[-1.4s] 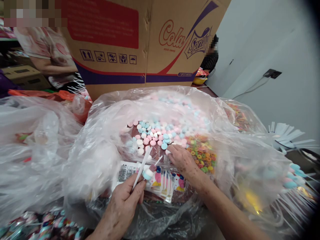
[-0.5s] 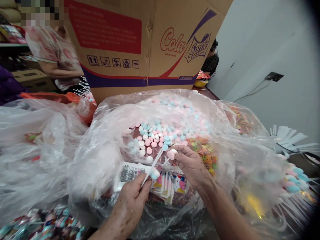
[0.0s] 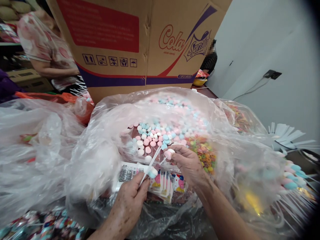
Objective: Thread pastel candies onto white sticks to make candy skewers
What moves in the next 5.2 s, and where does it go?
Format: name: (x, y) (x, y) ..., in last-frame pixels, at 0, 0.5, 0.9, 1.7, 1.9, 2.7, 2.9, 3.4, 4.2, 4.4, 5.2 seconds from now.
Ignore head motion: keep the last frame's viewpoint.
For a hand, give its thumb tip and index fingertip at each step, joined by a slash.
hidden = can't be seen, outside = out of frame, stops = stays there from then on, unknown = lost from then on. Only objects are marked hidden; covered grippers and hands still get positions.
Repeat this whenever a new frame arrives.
bunch of white sticks: (150, 165) (151, 167) (150, 165) (150, 170) (152, 169) (155, 172) (158, 175) (164, 176) (163, 176) (157, 170) (126, 165)
white stick with pastel candies: (153, 173) (153, 174) (154, 172) (158, 179) (160, 180) (162, 183) (164, 184) (168, 185) (165, 189) (164, 182) (138, 174)
pink and white candy: (169, 154) (165, 158) (164, 160) (166, 170) (168, 170) (171, 173) (173, 175) (177, 177) (173, 184) (172, 174) (144, 162)
red ring candy: hidden hidden hidden hidden hidden hidden hidden (187, 170) (179, 169) (176, 169) (147, 157)
left hand: (148, 180)/(147, 191) (149, 181)/(147, 194) (151, 181)/(150, 193) (156, 184)/(150, 204) (159, 184)/(152, 206) (159, 187)/(155, 206) (160, 189)/(155, 208) (164, 189)/(160, 205) (162, 192)/(156, 209) (161, 186)/(155, 206) (137, 179)/(133, 199)
right hand: (169, 154)/(169, 151) (165, 161)/(163, 153) (164, 164)/(160, 154) (200, 168)/(195, 169) (199, 176)/(194, 177) (199, 173)/(196, 175) (197, 170)/(193, 169) (189, 173)/(186, 167) (178, 185)/(174, 181) (183, 165)/(176, 159) (173, 151)/(170, 150)

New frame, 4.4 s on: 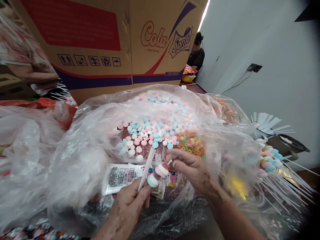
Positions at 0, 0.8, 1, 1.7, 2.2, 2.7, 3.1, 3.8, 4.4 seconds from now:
bunch of white sticks: (146, 168) (114, 167) (114, 171) (117, 170) (114, 171) (120, 169) (121, 169) (136, 168) (139, 166)
white stick with pastel candies: (154, 179) (127, 174) (127, 176) (129, 177) (128, 176) (132, 177) (132, 177) (140, 177) (142, 175)
pink and white candy: (162, 171) (133, 162) (134, 165) (135, 165) (134, 164) (139, 165) (140, 165) (148, 166) (151, 165)
red ring candy: (166, 165) (136, 157) (137, 160) (138, 159) (137, 158) (142, 160) (143, 160) (152, 162) (155, 160)
blue and white candy: hidden (162, 150) (161, 150) (155, 152) (150, 153) (162, 149) (161, 150) (161, 149) (159, 153)
left hand: (150, 183)/(146, 204) (126, 180)/(123, 200) (126, 182)/(126, 197) (125, 182)/(128, 194) (125, 183)/(127, 191) (130, 184)/(129, 198) (131, 183)/(132, 193) (135, 182)/(133, 199) (138, 182)/(136, 195)
right hand: (171, 161)/(165, 156) (164, 148)/(161, 148) (164, 148)/(163, 152) (153, 153)/(149, 153) (154, 152)/(151, 153) (166, 149)/(162, 148) (163, 150)/(160, 150) (160, 149)/(159, 146) (160, 154)/(159, 148)

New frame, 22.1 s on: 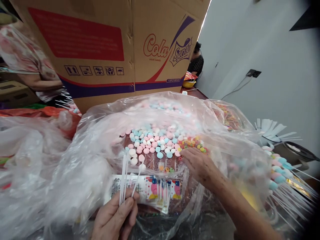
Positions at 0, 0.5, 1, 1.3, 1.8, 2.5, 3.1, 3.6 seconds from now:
blue candy: hidden hidden hidden (159, 156) (149, 161) (156, 153) (154, 157) (153, 158)
right hand: (185, 158)/(180, 160) (148, 157)/(145, 160) (161, 157)/(154, 158) (164, 158)/(160, 159) (153, 161)/(148, 162) (157, 155)/(154, 155) (155, 158)/(152, 159) (155, 161)/(151, 163)

